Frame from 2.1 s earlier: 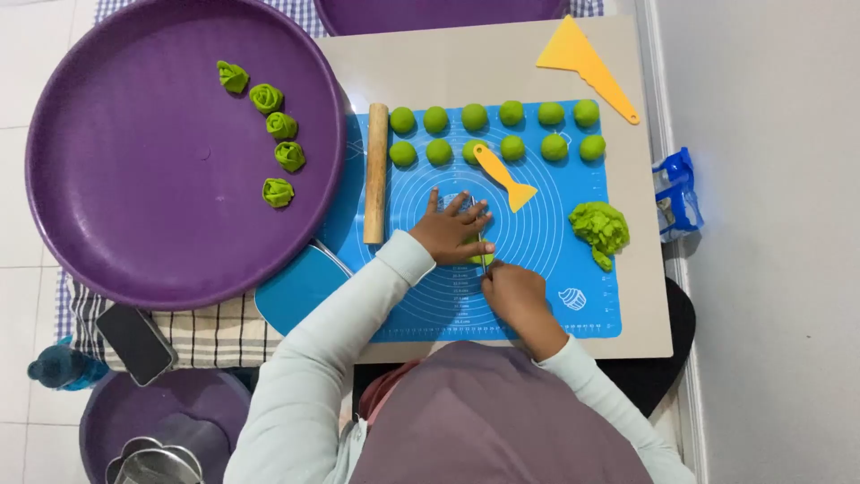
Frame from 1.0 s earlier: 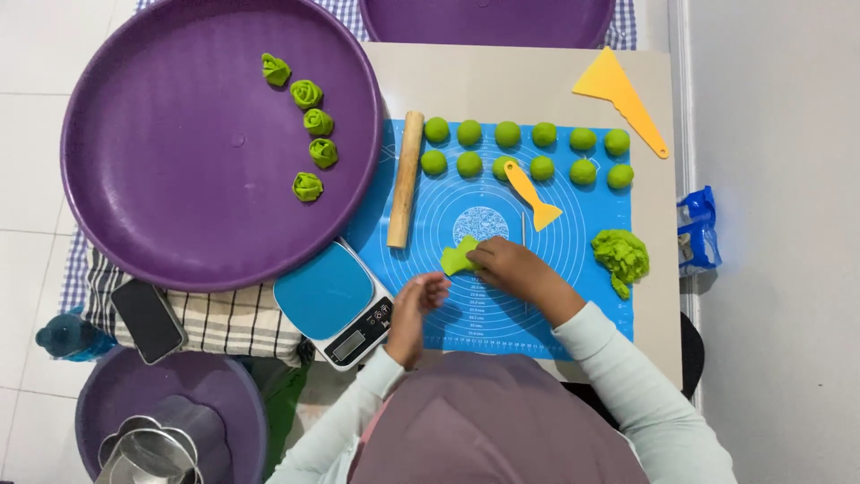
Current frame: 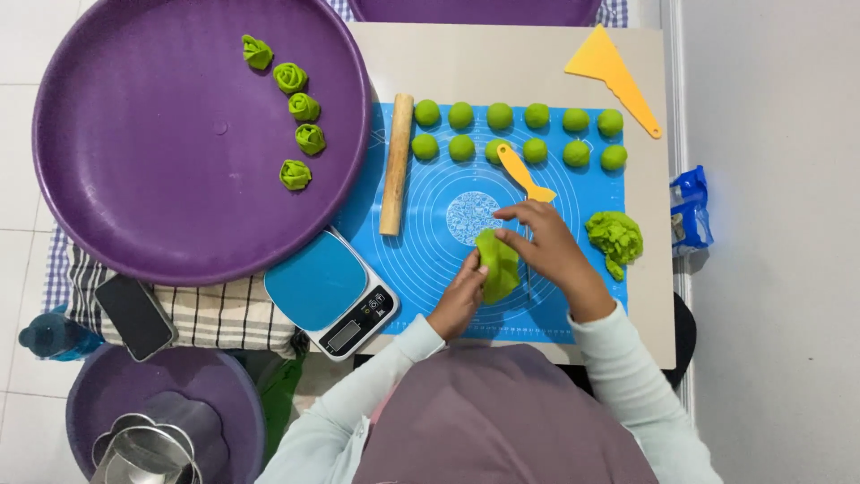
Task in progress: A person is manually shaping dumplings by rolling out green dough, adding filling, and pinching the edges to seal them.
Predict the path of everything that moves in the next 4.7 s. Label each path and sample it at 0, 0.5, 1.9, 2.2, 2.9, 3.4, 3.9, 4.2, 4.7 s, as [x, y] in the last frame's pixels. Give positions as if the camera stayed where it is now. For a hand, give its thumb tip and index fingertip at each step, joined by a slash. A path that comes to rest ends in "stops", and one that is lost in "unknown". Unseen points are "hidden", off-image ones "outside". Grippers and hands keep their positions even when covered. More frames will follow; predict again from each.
green dough dumpling with crimped edge: [497, 265] [500, 285] [494, 276] [494, 274] [498, 282] [493, 273] stops
left hand: [481, 270]/[480, 245] [489, 285]/[490, 254] [484, 279]/[484, 248] [484, 279]/[484, 248] [483, 283]/[484, 257] [479, 277]/[482, 250] [479, 277]/[479, 246] [485, 278]/[483, 242] [487, 280]/[484, 242]
right hand: [495, 232]/[493, 218] [482, 252]/[492, 258] [489, 249]/[487, 245] [492, 245]/[483, 237] [480, 251]/[490, 254] [483, 241]/[479, 238] [483, 242]/[488, 245] [482, 245]/[489, 243] [489, 250]/[490, 247]

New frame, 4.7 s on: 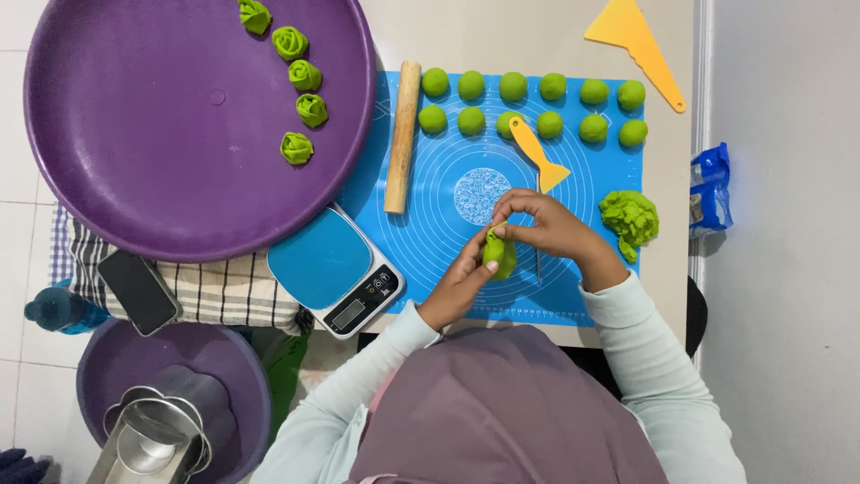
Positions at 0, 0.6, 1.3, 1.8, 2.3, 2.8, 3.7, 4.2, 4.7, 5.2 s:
left hand: [494, 264]/[492, 223] [486, 258]/[487, 230] [486, 258]/[486, 227] [485, 257]/[483, 224] [487, 259]/[484, 226] [488, 259]/[485, 229] [479, 257]/[477, 227] [484, 258]/[482, 220] [484, 257]/[479, 223] [480, 256]/[472, 225]
right hand: [496, 232]/[497, 230] [493, 227]/[490, 224] [491, 220]/[489, 219] [494, 227]/[493, 221] [497, 230]/[500, 227] [495, 223]/[495, 221] [504, 223]/[501, 211] [501, 234]/[499, 228] [499, 228]/[499, 227] [497, 227]/[493, 221]

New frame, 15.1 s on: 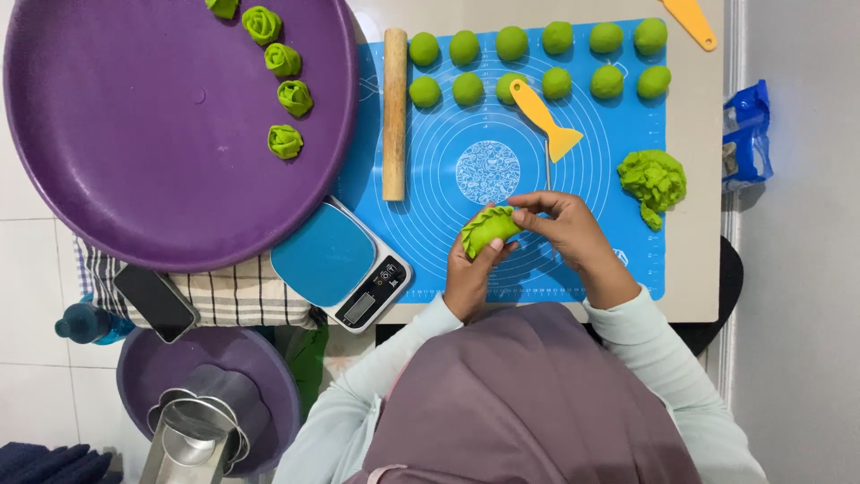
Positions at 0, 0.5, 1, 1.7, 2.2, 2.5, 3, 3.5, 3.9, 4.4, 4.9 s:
green dough dumpling with crimped edge: [490, 230] [488, 229] [488, 225] [484, 225] [486, 224] [490, 224] [493, 226] [477, 221] [286, 182] [218, 166] [222, 170]
left hand: [498, 239]/[485, 205] [496, 239]/[481, 203] [491, 234]/[475, 199] [489, 235]/[475, 198] [491, 237]/[478, 200] [489, 235]/[476, 199] [492, 239]/[480, 202] [484, 235]/[463, 201] [300, 192]/[275, 172] [224, 171]/[217, 152] [229, 182]/[188, 152]
right hand: [510, 217]/[512, 202] [508, 213]/[513, 215] [528, 204]/[518, 201] [513, 219]/[511, 208] [520, 215]/[519, 213] [534, 207]/[523, 207] [518, 225]/[519, 219] [507, 229]/[509, 216] [495, 239]/[500, 207] [493, 243]/[493, 216] [491, 244]/[492, 215]

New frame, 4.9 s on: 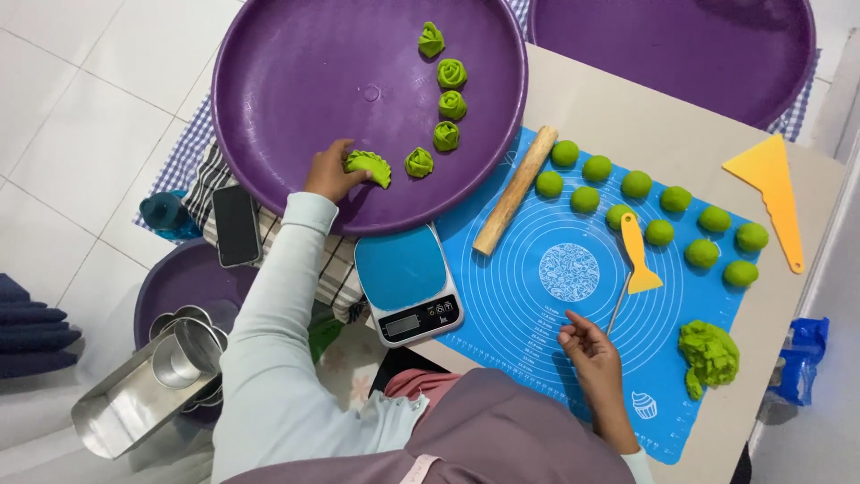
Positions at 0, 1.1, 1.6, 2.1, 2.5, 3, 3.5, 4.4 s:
thin metal stick: [615, 313] [631, 303] [641, 307] [653, 310] stops
small yellow plastic spatula: [638, 255] [638, 255] [632, 234] [735, 277] [796, 281] [756, 283] stops
lump of green dough scraps: [708, 355] [708, 355] [708, 355] [708, 355] [708, 355] [708, 355] [713, 329] [755, 337]
left hand: [365, 179]/[350, 143] [544, 260]/[535, 224] [555, 261]/[542, 225] stops
right hand: [560, 337]/[568, 314] [632, 331]/[639, 317] [633, 251]/[645, 226] [755, 291]/[750, 279] [778, 284]/[788, 276] [783, 285]/[763, 277] [687, 316]/[715, 307] [766, 321]/[765, 311]

